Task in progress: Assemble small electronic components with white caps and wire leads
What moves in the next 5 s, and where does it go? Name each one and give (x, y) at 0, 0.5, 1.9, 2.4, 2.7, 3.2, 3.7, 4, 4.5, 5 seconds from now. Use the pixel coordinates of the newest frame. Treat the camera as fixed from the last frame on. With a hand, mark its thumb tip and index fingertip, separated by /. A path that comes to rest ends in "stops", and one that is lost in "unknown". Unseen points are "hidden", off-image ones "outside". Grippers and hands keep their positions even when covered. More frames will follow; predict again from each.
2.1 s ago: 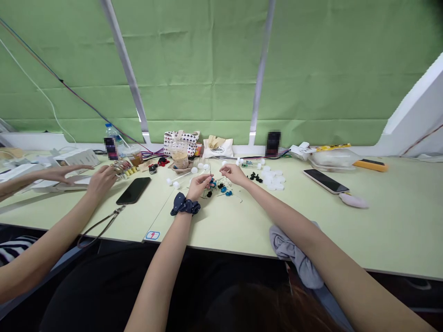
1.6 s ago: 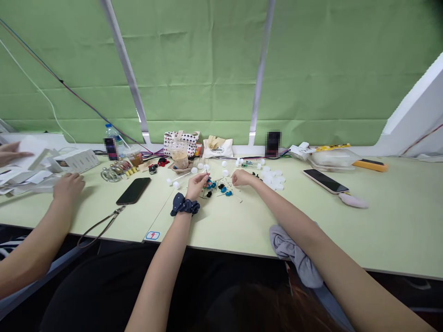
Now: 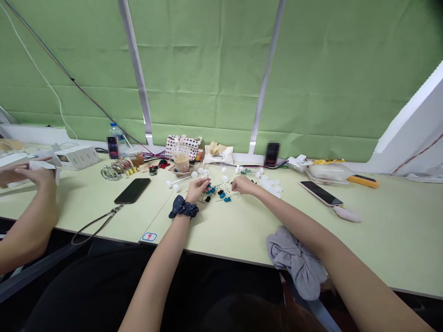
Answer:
right hand: (236, 190)/(234, 192) (235, 191)/(232, 192) (229, 192)/(226, 192) stops

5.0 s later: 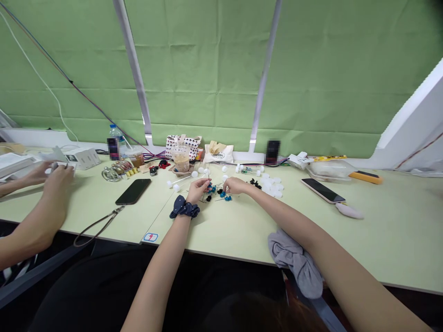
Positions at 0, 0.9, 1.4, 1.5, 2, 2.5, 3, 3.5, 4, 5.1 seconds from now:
left hand: (211, 182)/(212, 180) (213, 186)/(214, 181) (214, 188)/(212, 182) stops
right hand: (228, 193)/(224, 192) (230, 193)/(226, 192) (225, 186)/(221, 187) (223, 185)/(219, 185) (220, 183)/(216, 183) (220, 184)/(217, 184) (220, 184)/(220, 185) stops

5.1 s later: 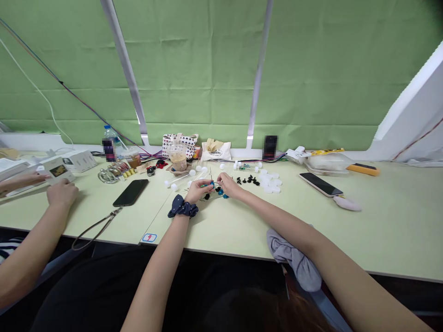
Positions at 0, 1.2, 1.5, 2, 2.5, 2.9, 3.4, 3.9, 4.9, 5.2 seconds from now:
right hand: (219, 182)/(218, 183) (218, 182)/(217, 183) (218, 181)/(218, 184) (216, 181)/(218, 186) (221, 178)/(220, 176) (219, 178)/(221, 179) (219, 180)/(221, 183) (219, 183)/(220, 185) (240, 178)/(240, 180) (239, 182)/(239, 181)

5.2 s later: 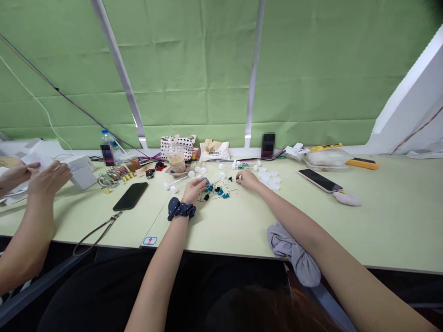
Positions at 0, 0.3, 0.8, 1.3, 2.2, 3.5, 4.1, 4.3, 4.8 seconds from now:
small black cap: (238, 178) (238, 179) (218, 178) (214, 180) (214, 183) stops
right hand: (238, 182)/(238, 180) (240, 182)/(239, 183) (217, 180)/(217, 177) (212, 185)/(215, 181) (214, 177)/(219, 181) (213, 182)/(215, 181) (213, 184)/(215, 180) (216, 180)/(216, 179) (214, 182)/(216, 175)

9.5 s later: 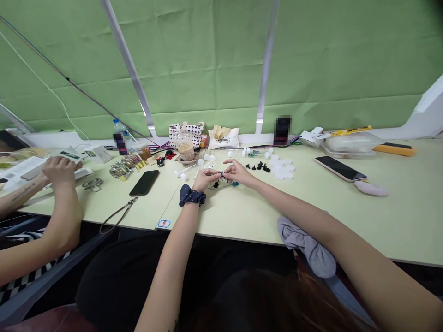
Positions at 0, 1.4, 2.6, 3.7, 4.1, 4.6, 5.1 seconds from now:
blue component with wire lead: (223, 175) (231, 166) (247, 154) (237, 159) (235, 163) (230, 164) (226, 163)
small black cap: (224, 174) (234, 166) (250, 152) (240, 158) (238, 161) (233, 163) (229, 162)
clear plastic tube: hidden (205, 166) (219, 157) (226, 163) (227, 165) (227, 165) (228, 161)
left hand: (220, 176)/(219, 174) (214, 171)/(209, 168) (211, 164)/(213, 164) (216, 167)/(218, 167) stops
right hand: (223, 174)/(224, 164) (228, 170)/(227, 167) (252, 145)/(251, 150) (248, 146)/(248, 155) (244, 155)/(247, 158) (241, 155)/(243, 156) (244, 149)/(241, 153)

